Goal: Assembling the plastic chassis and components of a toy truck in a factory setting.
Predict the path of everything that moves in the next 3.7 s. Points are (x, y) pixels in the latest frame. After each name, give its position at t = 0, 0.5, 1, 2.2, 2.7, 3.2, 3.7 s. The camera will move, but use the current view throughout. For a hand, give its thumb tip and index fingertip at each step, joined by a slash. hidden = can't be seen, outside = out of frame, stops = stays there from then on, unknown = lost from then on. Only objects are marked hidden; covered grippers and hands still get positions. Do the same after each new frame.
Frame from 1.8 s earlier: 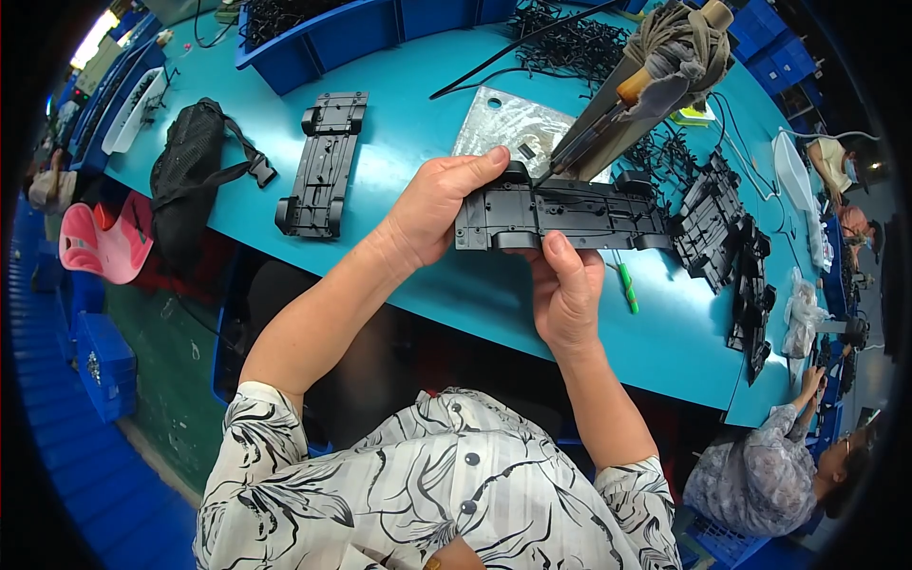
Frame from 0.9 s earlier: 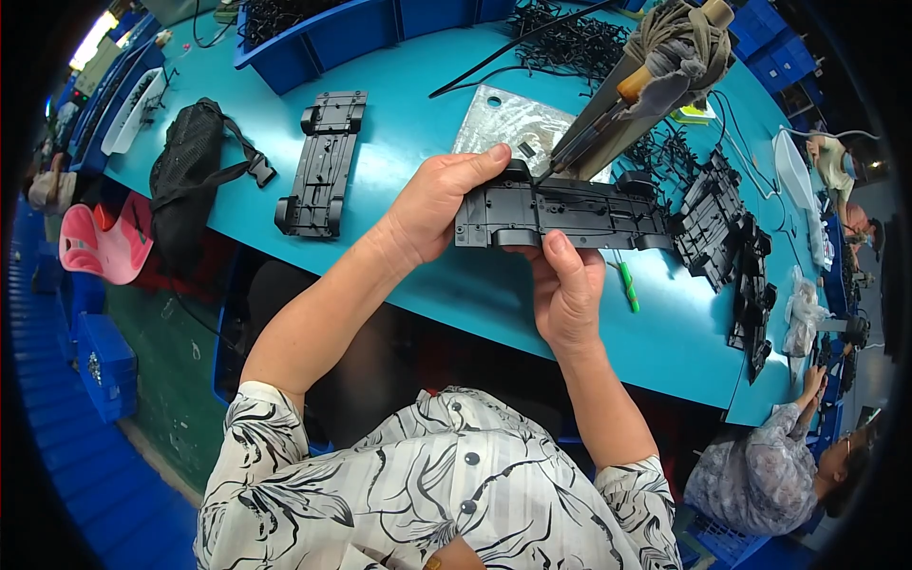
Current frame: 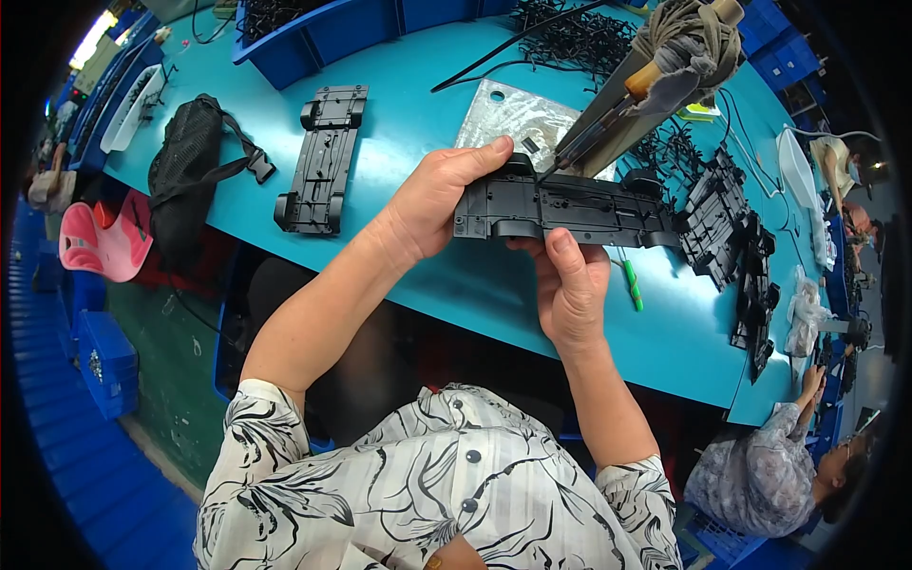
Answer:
black plastic toy truck chassis: (564, 207) (566, 204) (549, 196) stops
left hand: (507, 136)/(526, 170) (503, 137)/(524, 166) (496, 127)/(514, 152) (503, 117)/(515, 144) (501, 117)/(513, 144) unknown
right hand: (558, 230)/(549, 200) (559, 225)/(549, 199) (545, 217)/(535, 206) (543, 207)/(539, 197) unknown

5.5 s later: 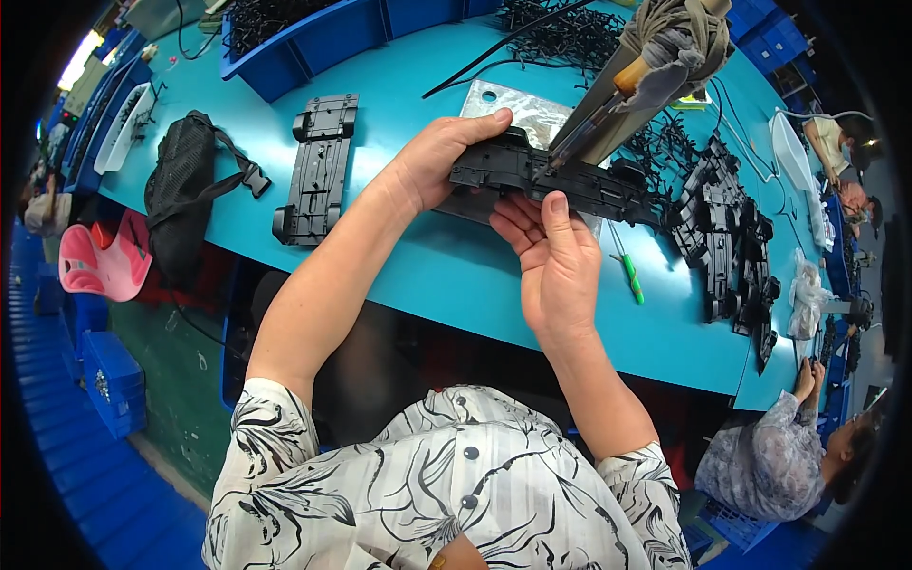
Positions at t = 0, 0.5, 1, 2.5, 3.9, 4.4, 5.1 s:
black plastic toy truck chassis: (556, 178) (556, 178) (556, 177) (576, 265) (502, 365) (499, 366) (483, 345)
left hand: (509, 110)/(519, 137) (508, 111)/(517, 138) (508, 110)/(520, 136) (503, 226)/(522, 239) (480, 313)/(494, 308) (479, 315)/(491, 313) (468, 317)/(473, 292)

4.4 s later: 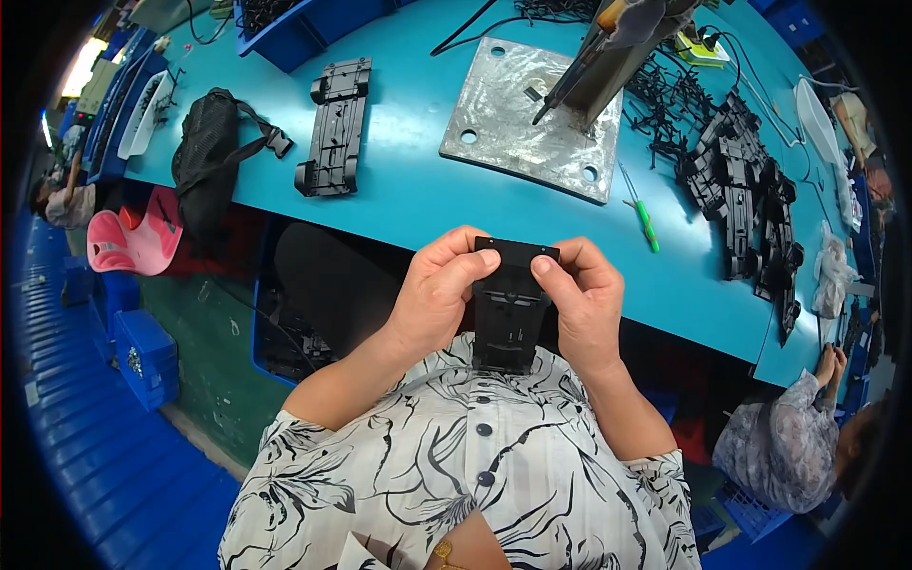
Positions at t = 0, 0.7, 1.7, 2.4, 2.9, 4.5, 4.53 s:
black plastic toy truck chassis: (509, 305) (490, 281) (500, 276) (518, 241) (520, 231) (513, 229) (513, 229)
left hand: (489, 254)/(501, 252) (476, 253)/(481, 230) (460, 203)/(478, 200) (502, 144)/(512, 153) (508, 131)/(515, 140) (510, 122)/(518, 138) (510, 122)/(518, 138)
right hand: (538, 260)/(544, 269) (504, 279)/(524, 244) (551, 218)/(536, 206) (589, 181)/(569, 179) (596, 170)/(577, 168) stops

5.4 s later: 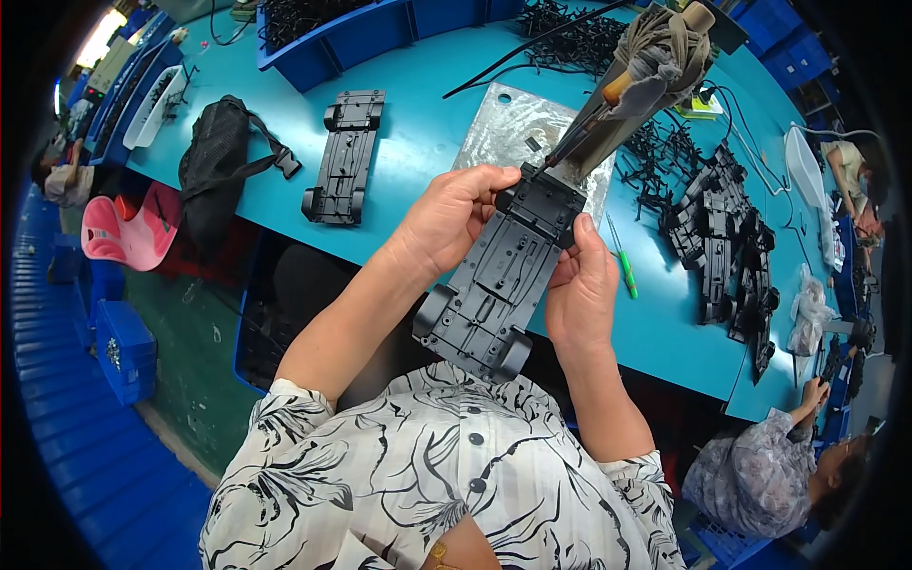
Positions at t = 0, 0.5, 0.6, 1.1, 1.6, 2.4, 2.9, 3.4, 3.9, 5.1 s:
left hand: (511, 169)/(515, 186) (512, 169)/(519, 185) (512, 168)/(520, 185) (495, 180)/(497, 193) (470, 175)/(477, 184) (467, 168)/(476, 178) stops
right hand: (588, 219)/(561, 212) (589, 217)/(563, 219) (590, 216)/(564, 218) (578, 217)/(555, 218) (563, 204)/(537, 204) (564, 197)/(533, 198) stops

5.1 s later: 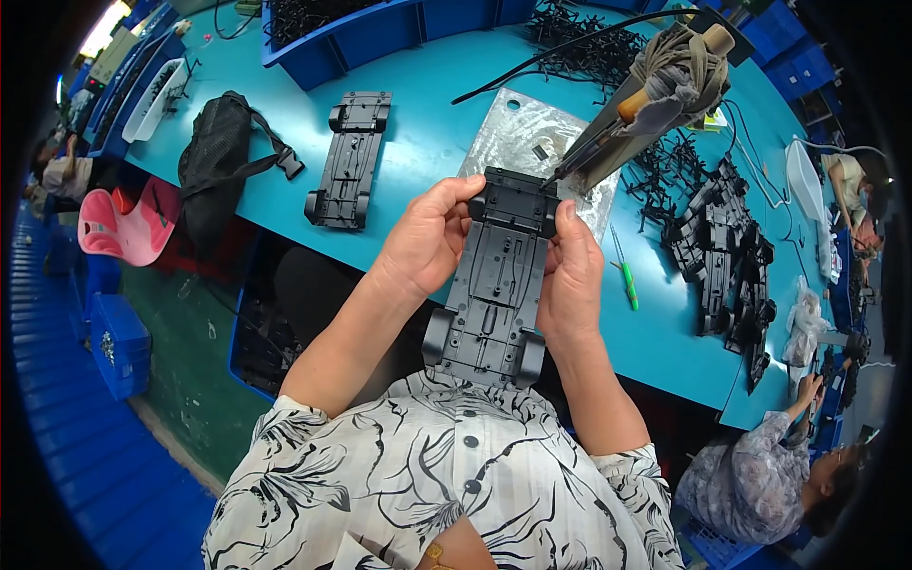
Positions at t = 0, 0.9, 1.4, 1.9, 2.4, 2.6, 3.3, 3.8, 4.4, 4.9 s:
black plastic toy truck chassis: (500, 274) (477, 293) (507, 313) (512, 310) (490, 319) (451, 307) (340, 142) (351, 145) stops
black plastic toy truck chassis: (715, 274) (715, 274) (715, 274) (715, 274) (715, 274) (715, 274) (715, 274) (727, 270) (632, 289) (561, 368)
left hand: (475, 173)/(483, 184) (466, 224)/(471, 234) (490, 244)/(480, 262) (492, 245)/(481, 269) (467, 262)/(472, 264) (406, 241)/(416, 242) (276, 203)/(290, 182) (272, 207)/(290, 178) (552, 323)/(563, 291) (526, 349)/(538, 323)
right hand: (572, 206)/(538, 210) (532, 235)/(524, 233) (536, 253)/(534, 255) (529, 261)/(528, 252) (521, 261)/(514, 274) (536, 261)/(513, 258) (654, 288)/(645, 281) (714, 303)/(731, 294) (662, 328)/(648, 321) (604, 345)/(600, 348)

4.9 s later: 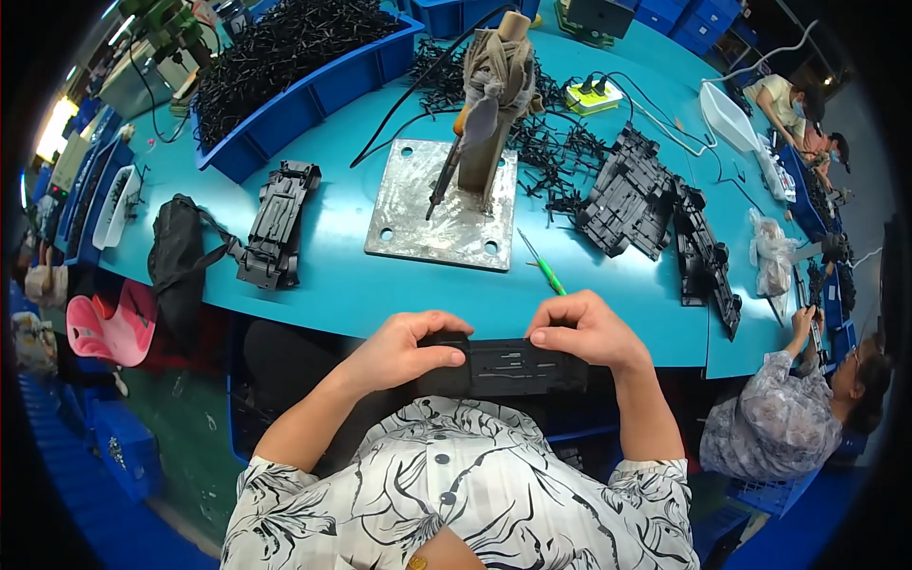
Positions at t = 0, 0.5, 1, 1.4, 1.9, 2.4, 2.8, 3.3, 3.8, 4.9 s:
black plastic toy truck chassis: (502, 368) (458, 333) (457, 323) (456, 324) (456, 324) (453, 325) (455, 328) (432, 305) (437, 302) (419, 306)
small thin black plastic part: hidden hidden hidden (600, 172) (603, 196) (587, 229) (571, 260) (546, 306) (433, 345) (430, 361)
left hand: (462, 358)/(469, 333) (423, 352)/(425, 336) (428, 339)/(426, 328) (428, 340)/(426, 331) (428, 341)/(424, 332) (428, 339)/(432, 322) (428, 345)/(430, 329) (410, 338)/(407, 324) (417, 336)/(416, 330) (409, 343)/(404, 336)
right hand: (535, 334)/(535, 339) (549, 202)/(540, 189) (591, 161)/(587, 153) (608, 164)/(601, 157) (619, 186)/(608, 177) (624, 274)/(623, 270) (612, 280)/(609, 265) (554, 307)/(552, 295) (455, 357)/(445, 345) (449, 355)/(451, 351)

